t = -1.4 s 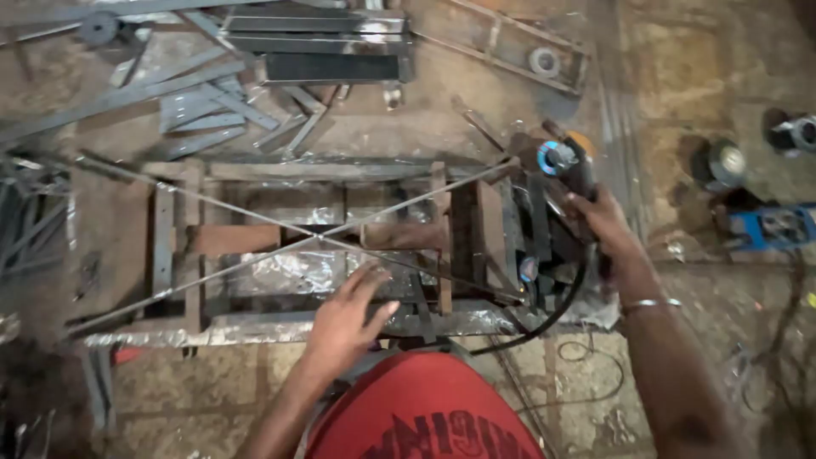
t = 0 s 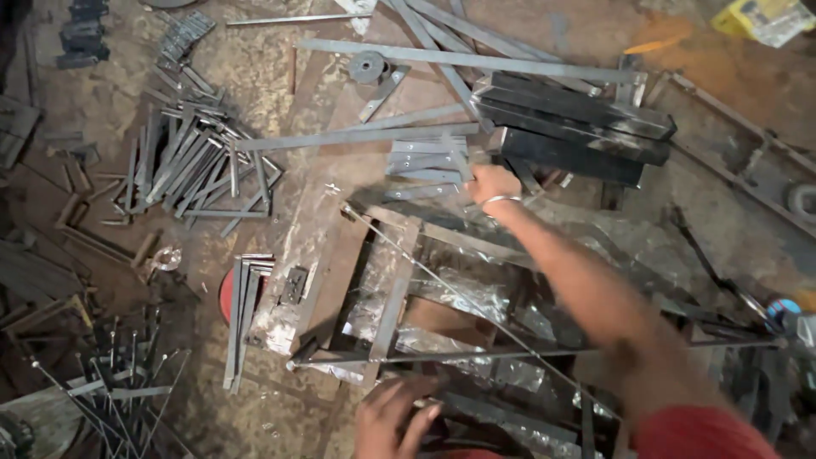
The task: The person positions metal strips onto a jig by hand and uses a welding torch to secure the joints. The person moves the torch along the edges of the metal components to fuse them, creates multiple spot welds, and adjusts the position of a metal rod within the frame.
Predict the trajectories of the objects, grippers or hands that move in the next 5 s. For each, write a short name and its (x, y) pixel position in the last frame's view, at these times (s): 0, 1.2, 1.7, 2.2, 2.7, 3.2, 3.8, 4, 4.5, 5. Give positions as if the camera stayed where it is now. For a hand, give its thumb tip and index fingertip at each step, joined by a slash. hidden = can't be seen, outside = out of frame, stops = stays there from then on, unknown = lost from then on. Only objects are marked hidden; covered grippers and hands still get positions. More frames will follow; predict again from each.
flat grey metal strip with holes: (462, 163) (710, 442) (690, 403) (686, 406) (693, 402) (697, 407) (699, 405) (714, 409) (724, 402) (712, 406)
left hand: (435, 406)/(432, 383) (642, 373)/(632, 368) (644, 352)/(634, 350) (640, 344)/(629, 348) (642, 337)/(634, 341) (645, 342)/(634, 342) (643, 344)/(634, 345) (654, 353)/(634, 338) (665, 370)/(636, 348) (653, 372)/(629, 347)
right hand: (466, 184)/(475, 180) (624, 370)/(621, 358) (614, 371)/(614, 360) (608, 419)/(604, 413) (614, 418)/(608, 408) (614, 418)/(607, 408) (611, 417)/(603, 408) (614, 418)/(604, 408) (614, 427)/(600, 406) (610, 431)/(599, 417)

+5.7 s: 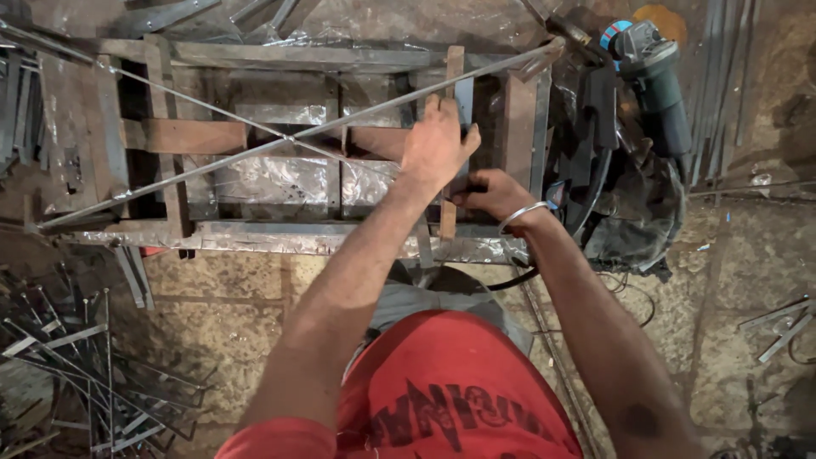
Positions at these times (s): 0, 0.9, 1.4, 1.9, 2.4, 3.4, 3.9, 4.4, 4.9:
right hand: (457, 201)/(453, 196) (462, 201)/(455, 196) (467, 207)/(459, 202) (467, 206)/(460, 202) (466, 205)/(459, 198) (465, 206)/(461, 204) (466, 207)/(463, 205) (475, 210)/(476, 196) (476, 80)/(482, 89)

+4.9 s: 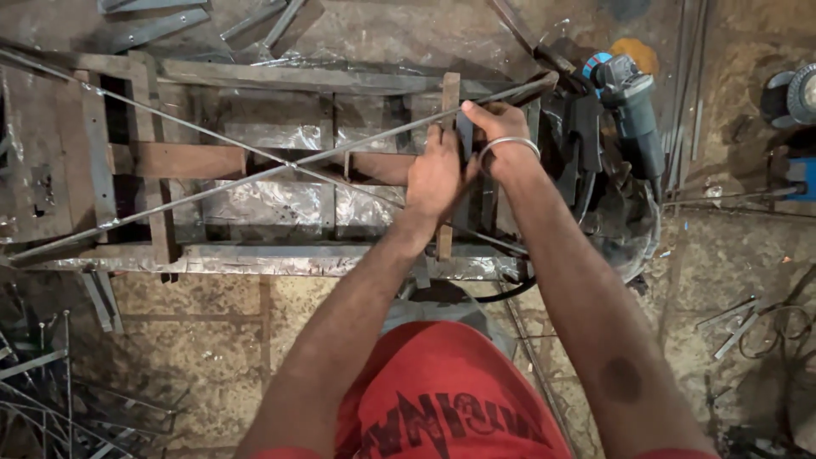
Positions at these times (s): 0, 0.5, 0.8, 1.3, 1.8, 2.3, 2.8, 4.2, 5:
flat grey metal strip with holes: (465, 153) (462, 170) (467, 165) (466, 163) (465, 163) (465, 165) (464, 167) (462, 177) (459, 178)
left hand: (478, 157)/(450, 139) (474, 156)/(449, 131) (467, 142)/(456, 135) (471, 138)/(466, 143) (476, 149)/(461, 161) (473, 149)/(463, 158) (473, 153)/(464, 161) (470, 161)/(459, 174) (467, 163)/(472, 158)
right hand: (467, 105)/(472, 112) (462, 115)/(469, 110) (469, 109)/(474, 110) (469, 105)/(472, 105) (469, 120)/(475, 116) (460, 231)/(473, 216) (456, 231)/(464, 230) (471, 201)/(474, 202) (461, 120)/(462, 131)

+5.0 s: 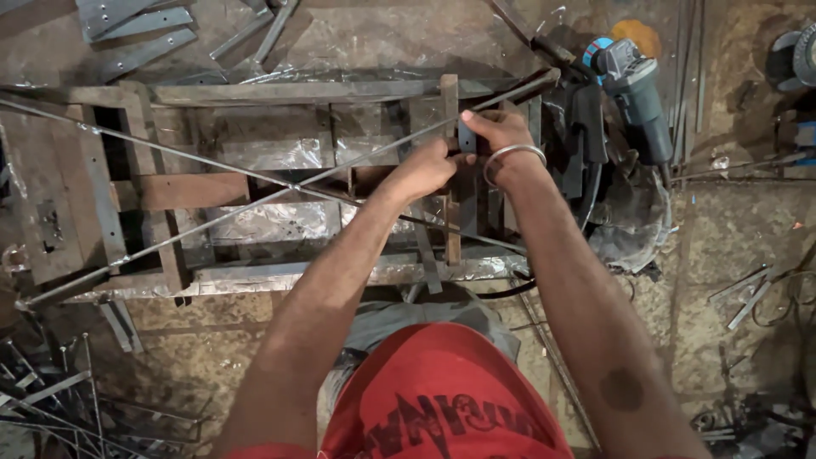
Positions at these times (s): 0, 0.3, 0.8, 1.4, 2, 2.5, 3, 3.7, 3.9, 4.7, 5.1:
left hand: (475, 157)/(480, 150) (458, 162)/(473, 160) (473, 160)/(476, 157) (474, 159)/(472, 163) (470, 158)/(476, 163) (471, 160)/(473, 169) (473, 162)/(478, 165) (472, 160)/(474, 166) (469, 162)/(469, 172) (471, 161)/(472, 169) (469, 160)/(472, 167)

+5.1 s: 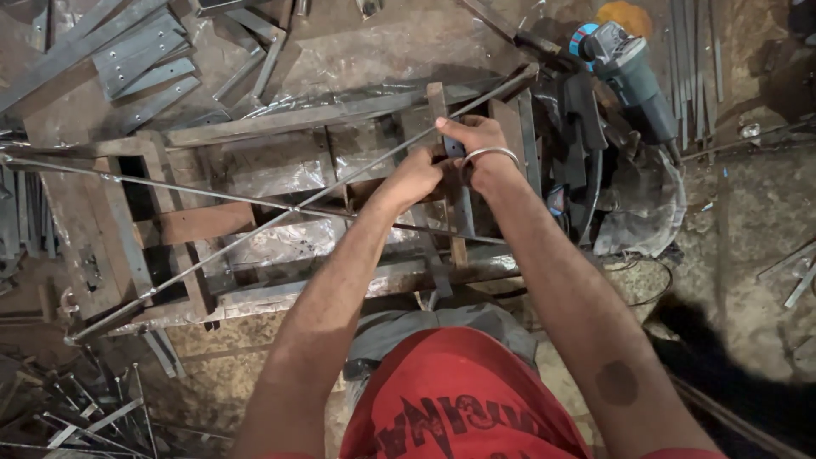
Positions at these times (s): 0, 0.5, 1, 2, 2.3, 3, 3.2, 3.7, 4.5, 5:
black welding torch: (579, 103) (579, 103) (579, 103) (579, 103) (579, 103) (579, 103) (579, 103) (582, 114) (594, 129) (643, 232)
left hand: (459, 160)/(465, 166) (460, 161)/(464, 167) (457, 165)/(461, 170) (460, 163)/(465, 165) (460, 163)/(466, 170) (461, 165)/(467, 168) (461, 167)/(468, 172) (460, 169)/(462, 173) (465, 172)/(459, 183) (473, 173)/(468, 183)
right hand: (440, 120)/(449, 125) (440, 119)/(449, 123) (444, 115)/(451, 126) (443, 121)/(454, 127) (445, 121)/(454, 127) (451, 118)/(456, 131) (450, 115)/(457, 127) (603, 105)/(603, 109) (592, 166)/(608, 147) (680, 244)/(641, 252)

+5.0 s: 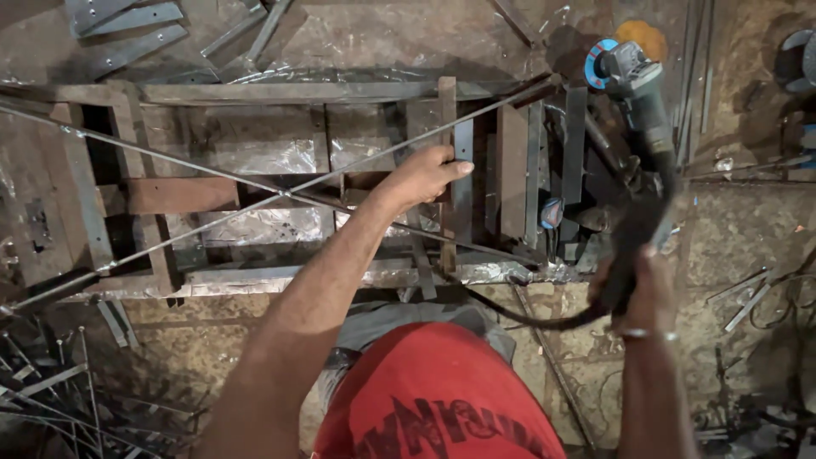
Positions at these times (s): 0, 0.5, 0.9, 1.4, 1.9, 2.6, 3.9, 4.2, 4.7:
flat grey metal strip with holes: (463, 181) (463, 181) (462, 183) (462, 186) (462, 183) (467, 188) (464, 184) (457, 174) (444, 167)
black welding torch: (634, 232) (534, 218) (521, 218) (518, 216) (518, 215) (523, 224) (543, 218) stops
left hand: (469, 166)/(462, 175) (472, 166)/(462, 167) (472, 165)/(458, 179) (470, 167)/(463, 167) (470, 165)/(466, 175) (477, 172)/(468, 179) (473, 171)/(462, 172) (461, 177)/(445, 163) (428, 147)/(412, 133)
right hand: (659, 245)/(622, 251) (540, 257)/(533, 266) (529, 255)/(519, 261) (527, 250)/(516, 263) (525, 251)/(512, 256) (533, 262)/(521, 264) (548, 255)/(536, 263) (556, 251)/(540, 259) (555, 257)/(540, 263)

